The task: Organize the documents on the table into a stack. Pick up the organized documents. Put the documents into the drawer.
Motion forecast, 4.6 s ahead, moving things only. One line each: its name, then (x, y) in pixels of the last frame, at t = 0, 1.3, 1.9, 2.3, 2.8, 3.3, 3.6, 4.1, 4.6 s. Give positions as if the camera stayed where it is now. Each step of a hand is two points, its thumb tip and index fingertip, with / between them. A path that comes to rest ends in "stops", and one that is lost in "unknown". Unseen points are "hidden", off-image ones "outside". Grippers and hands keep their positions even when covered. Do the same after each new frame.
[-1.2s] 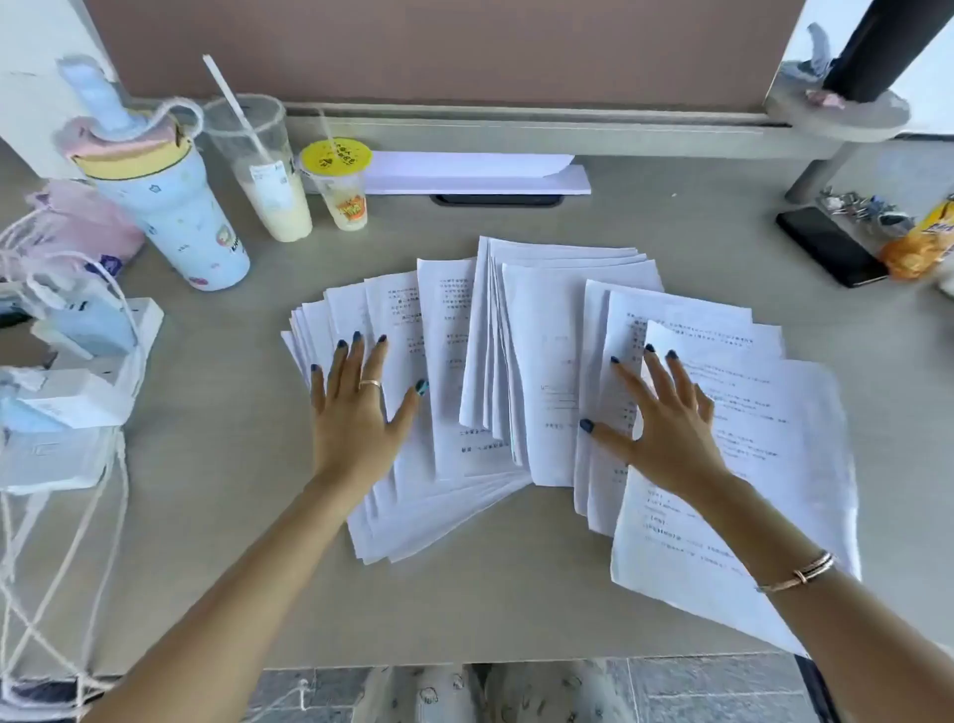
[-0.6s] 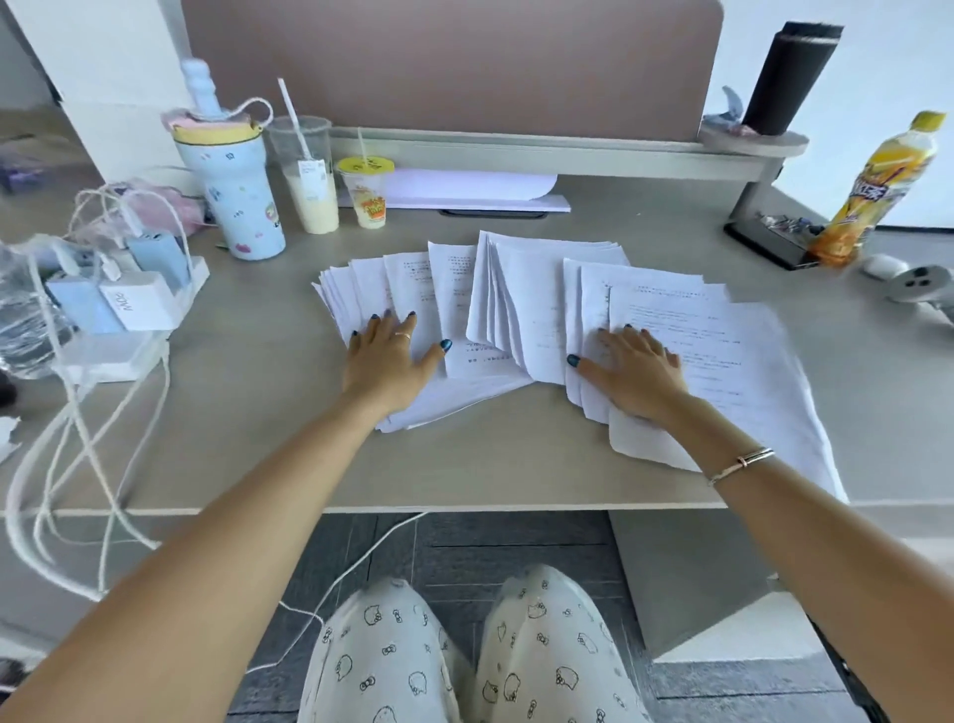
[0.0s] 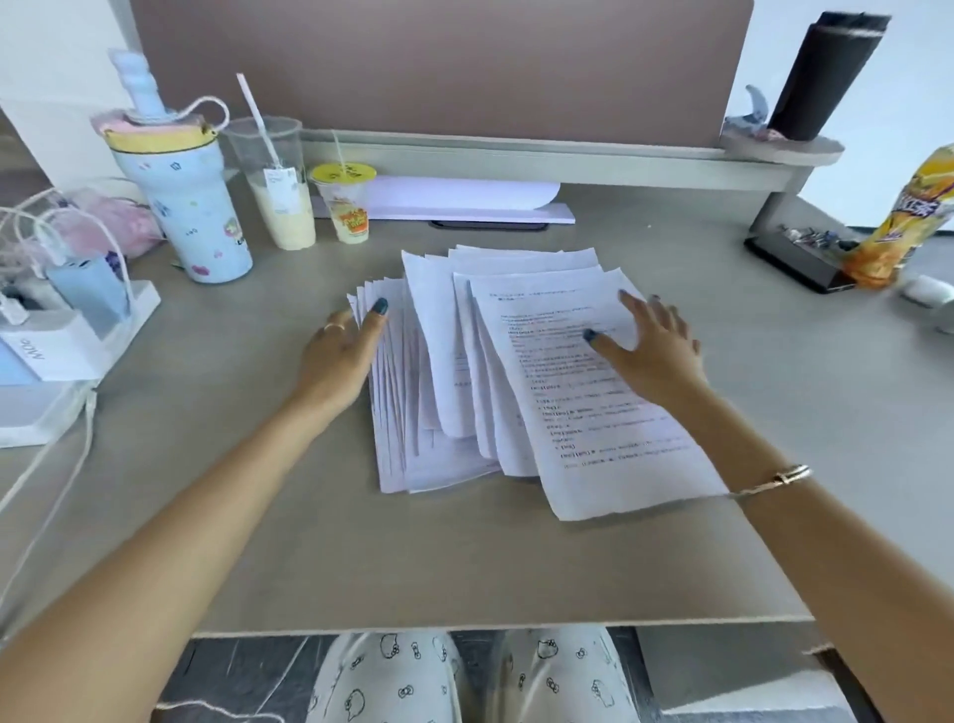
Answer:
stack of printed white documents: (522, 373) (604, 136) (562, 124) (575, 243) (587, 181) (628, 242) (765, 253) outside outside
left hand: (388, 300)/(368, 326) (498, 201)/(477, 146) (499, 278)/(461, 231) (506, 270)/(472, 216) (521, 277)/(508, 242) (556, 363)/(550, 339) (679, 379)/(670, 339) outside outside
right hand: (590, 334)/(625, 290) (657, 175)/(673, 153) (586, 281)/(599, 279) (618, 278)/(636, 256) (632, 278)/(639, 287) (641, 374)/(639, 383) (822, 368)/(809, 358) outside outside

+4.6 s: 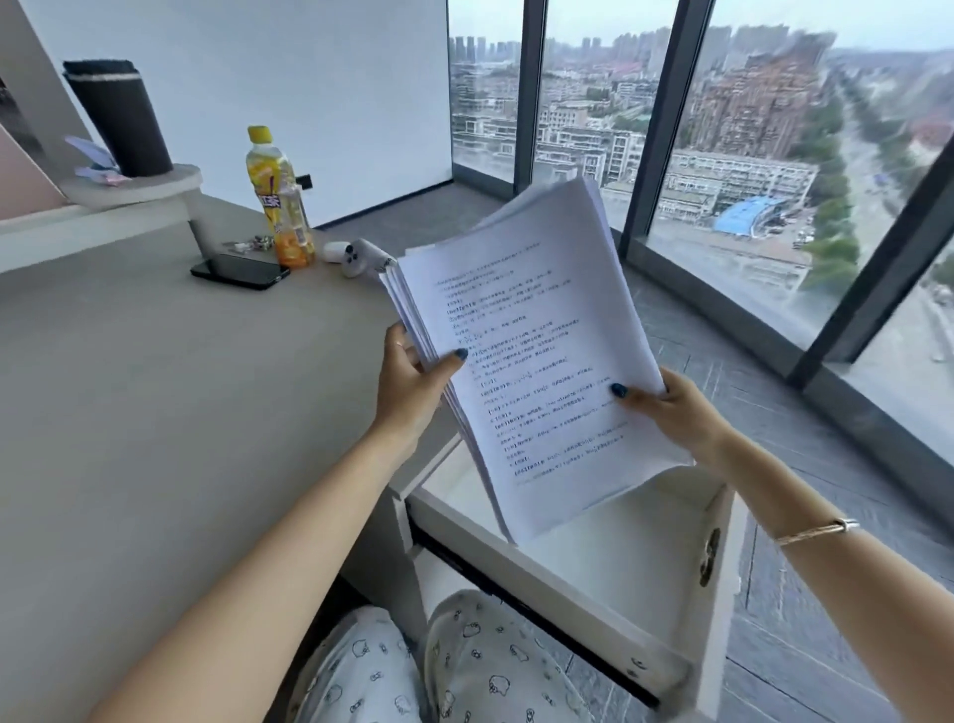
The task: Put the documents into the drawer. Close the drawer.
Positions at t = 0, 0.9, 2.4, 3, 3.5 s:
stack of printed white documents: (537, 362) (568, 491) (494, 467) (494, 467) hidden
light gray desk drawer: (589, 544) (589, 544) (531, 485) (509, 473) (483, 465)
left hand: (464, 353)/(434, 325) (488, 349)/(474, 336) (477, 347)/(472, 342) (471, 344)/(467, 341) (486, 345)/(482, 343)
right hand: (615, 391)/(614, 383) (629, 486)/(622, 476) (524, 429)/(532, 410) (521, 496)/(565, 429) (464, 469)/(515, 402)

